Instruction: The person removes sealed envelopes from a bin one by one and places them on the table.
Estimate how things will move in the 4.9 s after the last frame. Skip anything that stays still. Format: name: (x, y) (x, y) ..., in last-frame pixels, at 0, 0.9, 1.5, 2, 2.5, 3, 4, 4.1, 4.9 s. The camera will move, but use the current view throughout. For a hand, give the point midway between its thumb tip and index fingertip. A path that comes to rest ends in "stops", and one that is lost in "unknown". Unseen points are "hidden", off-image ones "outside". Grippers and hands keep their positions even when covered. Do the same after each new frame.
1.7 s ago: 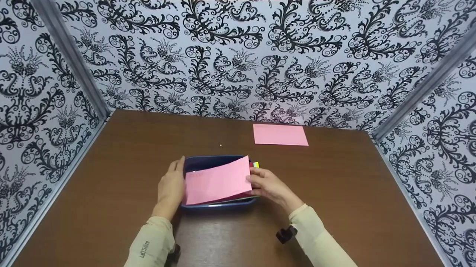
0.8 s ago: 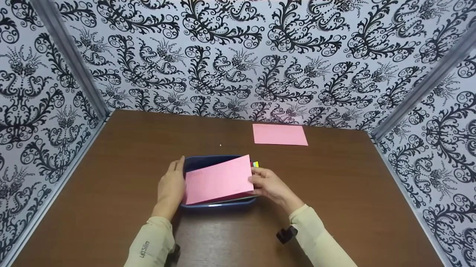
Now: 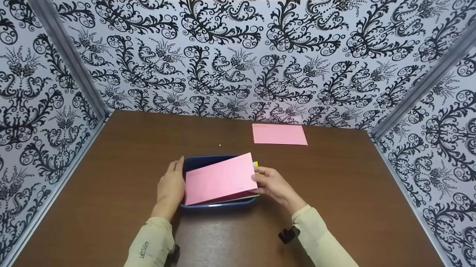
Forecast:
pink envelope: (221, 180) (227, 171) (233, 162) (234, 154) (236, 143) (239, 136) (231, 126) stops
right hand: (250, 176) (261, 172) (268, 167) (269, 160) (270, 151) (272, 143) (262, 133) (262, 132) (257, 129)

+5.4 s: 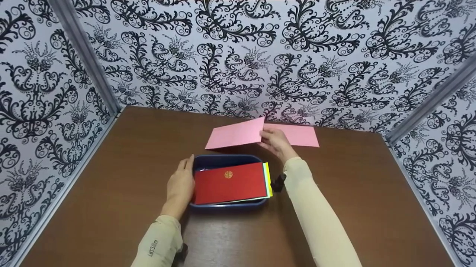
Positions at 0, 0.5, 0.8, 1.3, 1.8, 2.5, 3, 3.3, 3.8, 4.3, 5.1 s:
pink envelope: (235, 134) (217, 140) stops
right hand: (261, 132) (267, 130) (269, 130) (272, 132) (267, 139) (267, 147) (268, 150) (270, 153) (273, 157) (274, 160) (275, 161)

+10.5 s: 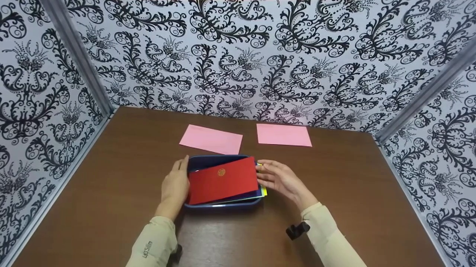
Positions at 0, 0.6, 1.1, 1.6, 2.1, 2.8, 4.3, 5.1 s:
red envelope with gold emblem: (223, 181) (223, 181) (223, 181) (223, 180) (224, 181) (227, 176) (243, 166) (252, 162)
right hand: (263, 166) (259, 168) (255, 172) (251, 176) (251, 177) (259, 176) (277, 172) (286, 171)

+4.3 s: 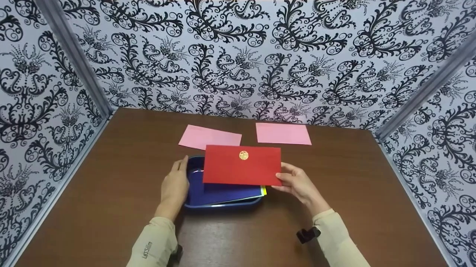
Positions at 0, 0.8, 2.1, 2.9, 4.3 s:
red envelope with gold emblem: (242, 165) (251, 162) (265, 158) (273, 157) (291, 157)
right hand: (276, 171) (285, 170) (298, 170) (305, 170) (322, 167)

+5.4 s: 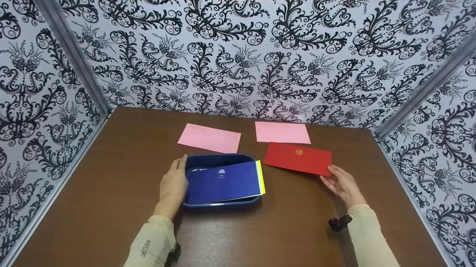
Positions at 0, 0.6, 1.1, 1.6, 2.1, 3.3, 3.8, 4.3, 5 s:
right hand: (330, 167) (336, 167) (341, 163) (346, 164) (347, 165) (345, 166) (343, 166) (340, 165) (334, 165)

